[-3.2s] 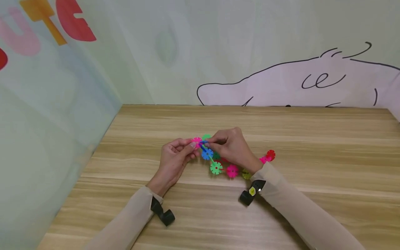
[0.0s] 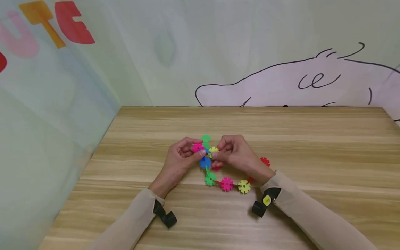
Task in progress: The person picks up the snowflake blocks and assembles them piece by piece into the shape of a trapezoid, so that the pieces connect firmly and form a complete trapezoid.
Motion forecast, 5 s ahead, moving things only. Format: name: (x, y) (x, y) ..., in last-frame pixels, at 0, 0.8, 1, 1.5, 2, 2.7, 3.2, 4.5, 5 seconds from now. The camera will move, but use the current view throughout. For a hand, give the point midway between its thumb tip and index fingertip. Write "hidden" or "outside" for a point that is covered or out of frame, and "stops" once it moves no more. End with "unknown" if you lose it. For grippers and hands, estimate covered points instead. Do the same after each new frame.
yellow snowflake block: (214, 151) (213, 151) (213, 150) (212, 150) (212, 150) (212, 150) (212, 151) (204, 151) (207, 149)
pink snowflake block: hidden (225, 156) (225, 156) (227, 155) (228, 153) (223, 150) (221, 150) (212, 153) (214, 152)
left hand: (196, 146) (195, 143) (195, 143) (194, 143) (195, 143) (196, 144) (200, 147) (190, 140) (191, 141)
right hand: (208, 154) (217, 152) (218, 155) (218, 155) (219, 154) (214, 154) (213, 154) (200, 132) (202, 137)

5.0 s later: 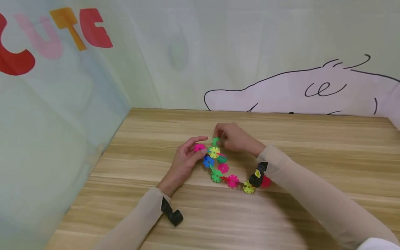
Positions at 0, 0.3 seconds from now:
light green snowflake block: (216, 141) (232, 126)
right hand: (210, 140) (223, 125)

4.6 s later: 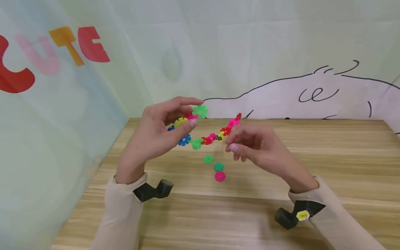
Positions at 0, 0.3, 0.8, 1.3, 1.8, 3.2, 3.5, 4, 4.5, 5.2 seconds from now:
multicolored snowflake block chain: (198, 143) (195, 138) (193, 134) (192, 135) (193, 136) (192, 135) (193, 137) (193, 147) (192, 150) (188, 148)
yellow snowflake block: (181, 122) (179, 118) (175, 115) (176, 115) (176, 114) (185, 121) (186, 122) hidden hidden hidden
pink snowflake block: (192, 117) (190, 113) (186, 110) (186, 110) (186, 111) (195, 119) (196, 120) (187, 125) (185, 126) hidden
light green snowflake block: (200, 111) (197, 106) (192, 104) (192, 105) (193, 104) (204, 115) (203, 115) (196, 122) (193, 121) (188, 117)
teal snowflake block: (219, 167) (219, 167) (216, 166) (220, 145) (208, 110) (207, 113) (206, 114) (197, 120) (198, 119) (192, 115)
left hand: (193, 115) (189, 111) (184, 107) (184, 107) (184, 108) (196, 121) (196, 121) (199, 118) (199, 117) (192, 111)
right hand: (220, 148) (215, 158) (208, 163) (213, 143) (205, 109) (206, 109) (206, 108) (201, 114) (203, 115) (218, 150)

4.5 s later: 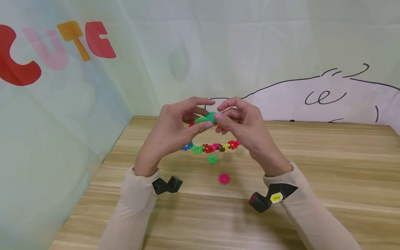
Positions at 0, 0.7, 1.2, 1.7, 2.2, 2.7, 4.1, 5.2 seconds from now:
light green snowflake block: (201, 120) (195, 116) (193, 115) (195, 116) (196, 117) (198, 118) (203, 123) (206, 124)
teal snowflake block: (211, 117) (205, 112) (203, 111) (205, 113) (206, 114) (208, 116) (213, 120) (215, 124)
pink snowflake block: (224, 178) (224, 178) (224, 178) (223, 178) (226, 172) (228, 152) (226, 120) (224, 119)
left hand: (206, 116) (200, 110) (197, 109) (199, 110) (200, 112) (202, 113) (208, 118) (210, 126)
right hand: (210, 114) (223, 150) (217, 169) (214, 175) (214, 166) (218, 152) (222, 117) (220, 119)

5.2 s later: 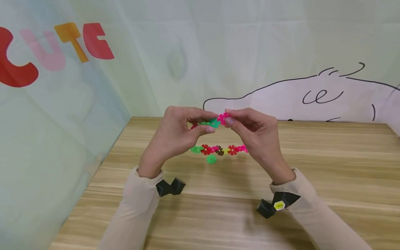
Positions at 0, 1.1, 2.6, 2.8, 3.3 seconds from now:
multicolored snowflake block chain: (196, 149) (196, 149) (190, 140) stops
teal snowflake block: (214, 124) (215, 126) (185, 105) stops
pink snowflake block: (223, 118) (222, 121) (190, 96) stops
left hand: (209, 126) (211, 128) (184, 100) stops
right hand: (219, 119) (217, 121) (210, 134) (209, 145) (201, 160)

